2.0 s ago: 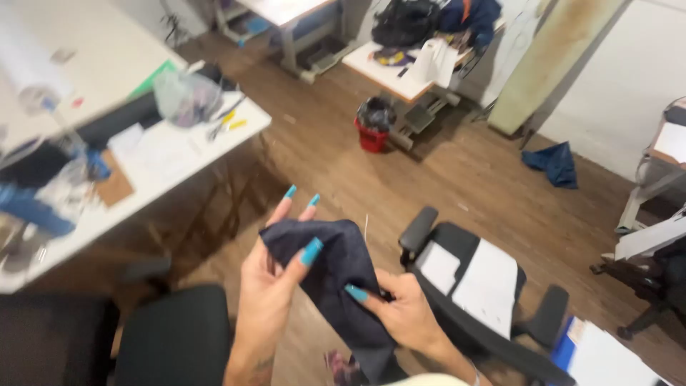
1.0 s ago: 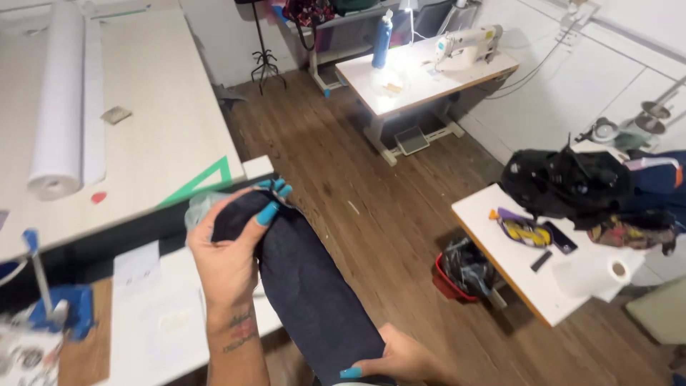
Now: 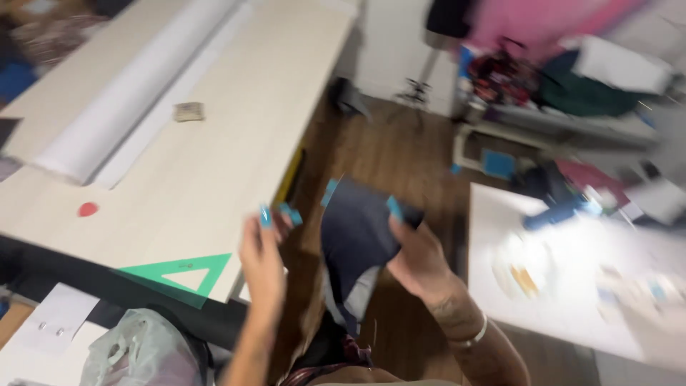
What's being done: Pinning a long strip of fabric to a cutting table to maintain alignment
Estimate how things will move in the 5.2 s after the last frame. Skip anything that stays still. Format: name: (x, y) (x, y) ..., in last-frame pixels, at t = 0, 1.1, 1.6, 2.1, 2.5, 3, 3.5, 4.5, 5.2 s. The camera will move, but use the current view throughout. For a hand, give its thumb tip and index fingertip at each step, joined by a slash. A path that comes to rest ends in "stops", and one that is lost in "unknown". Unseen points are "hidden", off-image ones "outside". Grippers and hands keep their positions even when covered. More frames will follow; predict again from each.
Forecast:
long gray and navy fabric strip: (354, 241) outside outside (287, 34) (292, 66) (262, 66) (260, 74) (258, 73) (239, 73)
left hand: (267, 216)/(281, 228) (294, 77)/(275, 56) (296, 52)/(297, 58) (242, 108)/(245, 110) (229, 122)/(213, 119) (238, 115)/(225, 126) (225, 114)/(209, 129) (190, 201)/(173, 219) (183, 211)/(165, 225)
right hand: (389, 211)/(380, 201) outside outside outside (291, 25)/(290, 18) (291, 15)/(301, 6) (304, 29)/(309, 20) (287, 54)/(279, 44) (268, 55)/(267, 46)

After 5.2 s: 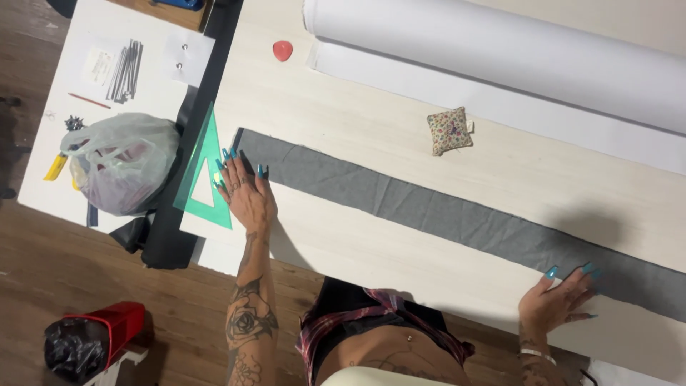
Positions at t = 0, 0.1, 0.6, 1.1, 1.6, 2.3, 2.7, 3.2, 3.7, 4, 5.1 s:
long gray and navy fabric strip: (493, 232) (492, 232) (496, 235) (496, 245) (488, 238) (455, 212) (443, 199) (438, 199) (437, 196) (455, 212) (432, 202)
left hand: (257, 174)/(235, 158) (256, 174)/(238, 157) (277, 171)/(265, 151) (263, 216)/(261, 194) (266, 179)/(270, 158) (273, 157)/(278, 145) (262, 143)/(266, 137) (254, 147)/(259, 146) (247, 158)/(256, 142) (274, 146)/(273, 137) (251, 149)/(257, 148)
right hand: (556, 274)/(586, 269) (538, 274)/(575, 267) (516, 270)/(533, 257) (546, 248)/(562, 234) (322, 192)/(324, 166) (299, 161)/(303, 148) (292, 153)/(293, 144) (294, 155)/(289, 154) (292, 168)/(284, 153) (316, 178)/(311, 165) (272, 160)/(276, 160)

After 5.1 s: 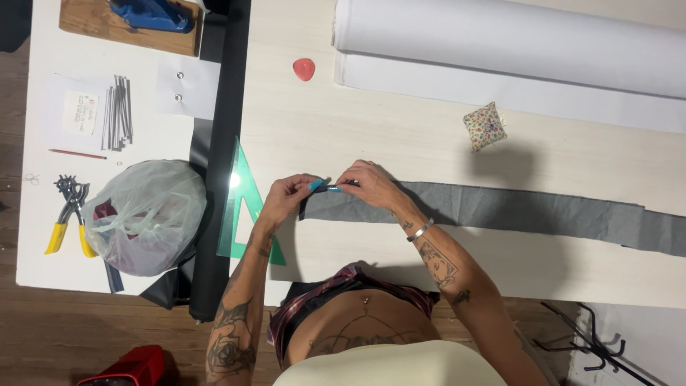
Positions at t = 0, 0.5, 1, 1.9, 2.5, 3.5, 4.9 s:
left hand: (320, 185)/(322, 182) (317, 189)/(316, 182) (317, 187)/(314, 182) (319, 194)/(319, 189) (313, 190)/(312, 183) (315, 188)/(311, 179) (305, 194)/(305, 183)
right hand: (339, 190)/(341, 188) (343, 183)/(346, 189) (341, 193)/(340, 186) (337, 206)/(338, 204) (344, 199)/(338, 196) (331, 187)/(337, 198) (332, 196)/(340, 193)

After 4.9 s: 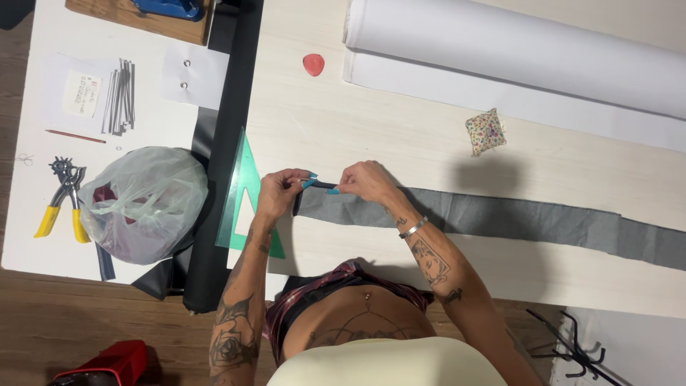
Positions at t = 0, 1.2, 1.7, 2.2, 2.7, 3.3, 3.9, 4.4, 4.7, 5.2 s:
long gray and navy fabric strip: (523, 220) (553, 213) (551, 216) (550, 219) (534, 218) (523, 219) (522, 219) (523, 219) stops
small sewing pin: hidden hidden hidden hidden (381, 179) (321, 191) stops
left hand: (309, 187)/(308, 177) (339, 190)/(338, 179) (338, 194)/(336, 183) (332, 196)/(330, 187) (315, 194)/(315, 184) (311, 196)/(311, 186) (311, 198)/(310, 187) (309, 202)/(309, 193) (315, 203)/(312, 196) (311, 201)/(306, 194)
right hand: (335, 191)/(343, 188) (483, 126)/(491, 124) (487, 132)/(492, 131) (494, 134)/(502, 136) (396, 174)/(399, 167) (330, 192)/(330, 184) (329, 191)/(331, 183) (321, 187)/(325, 182) (323, 189)/(325, 182) (329, 192)/(331, 184)

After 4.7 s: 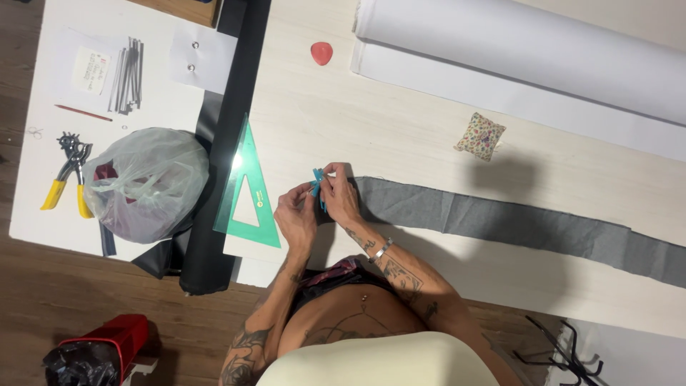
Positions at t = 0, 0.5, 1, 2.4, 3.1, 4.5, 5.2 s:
left hand: (313, 194)/(310, 186) (310, 191)/(306, 184) (322, 192)/(322, 188) (320, 180)/(314, 164) (316, 178)/(321, 175) (355, 203)/(358, 177) (353, 205)/(357, 181)
right hand: (322, 179)/(325, 173) (328, 183)/(331, 176) (337, 179)/(342, 173) (380, 189)/(389, 169) (371, 186)/(370, 181) (379, 190)/(373, 188) (387, 195)/(383, 191)

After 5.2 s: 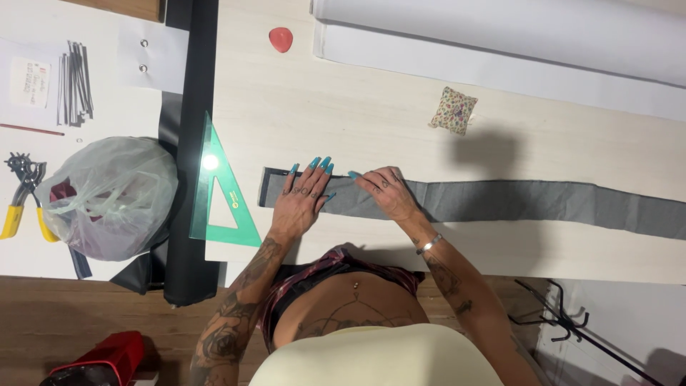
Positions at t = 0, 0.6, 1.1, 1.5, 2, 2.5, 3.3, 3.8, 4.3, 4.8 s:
left hand: (329, 198)/(329, 172) (328, 198)/(332, 173) (329, 199)/(340, 180) (321, 199)/(338, 184) (319, 204)/(337, 185) (324, 209)/(330, 183) (314, 208)/(315, 181) (311, 211)/(315, 184) (333, 206)/(328, 180) (329, 204)/(329, 178)
right hand: (361, 183)/(357, 180) (364, 187)/(361, 183) (364, 192)/(363, 192) (365, 197)/(365, 198) (346, 190)/(347, 168) (335, 219)/(341, 187) stops

